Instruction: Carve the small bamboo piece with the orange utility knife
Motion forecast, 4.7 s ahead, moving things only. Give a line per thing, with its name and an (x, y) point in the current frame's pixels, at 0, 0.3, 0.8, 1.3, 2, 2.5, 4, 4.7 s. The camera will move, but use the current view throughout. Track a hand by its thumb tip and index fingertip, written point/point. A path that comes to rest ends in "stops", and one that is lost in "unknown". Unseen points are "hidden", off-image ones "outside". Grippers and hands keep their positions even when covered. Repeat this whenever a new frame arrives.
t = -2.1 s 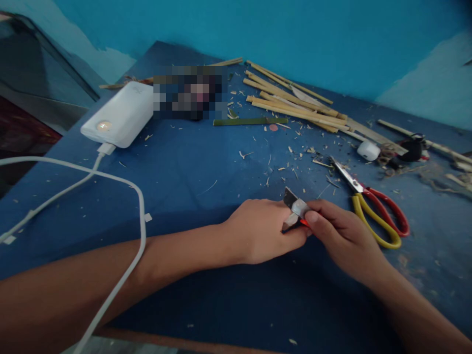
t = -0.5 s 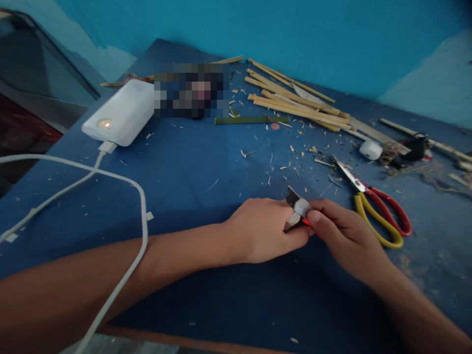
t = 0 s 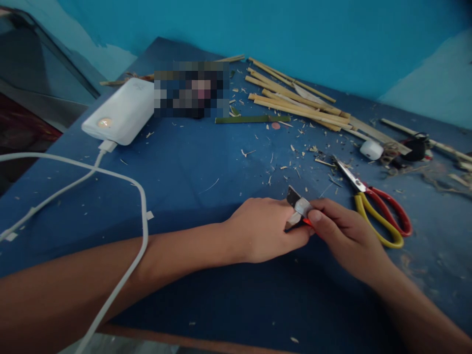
small bamboo piece: (293, 220) (292, 220) (293, 221) (293, 221) (293, 221) (290, 220) (289, 215) (289, 210)
left hand: (312, 230)/(286, 233) (311, 230)/(286, 234) (311, 229)/(289, 234) (312, 229)/(290, 235) (312, 231)/(286, 237) (309, 227)/(287, 235) (311, 227)/(275, 227) (312, 221)/(283, 228)
right hand: (306, 213)/(295, 216) (306, 213)/(294, 216) (307, 213)/(294, 216) (307, 213)/(295, 217) (307, 212)/(296, 219) (306, 212)/(294, 218) (307, 210)/(301, 225) (309, 204)/(300, 216)

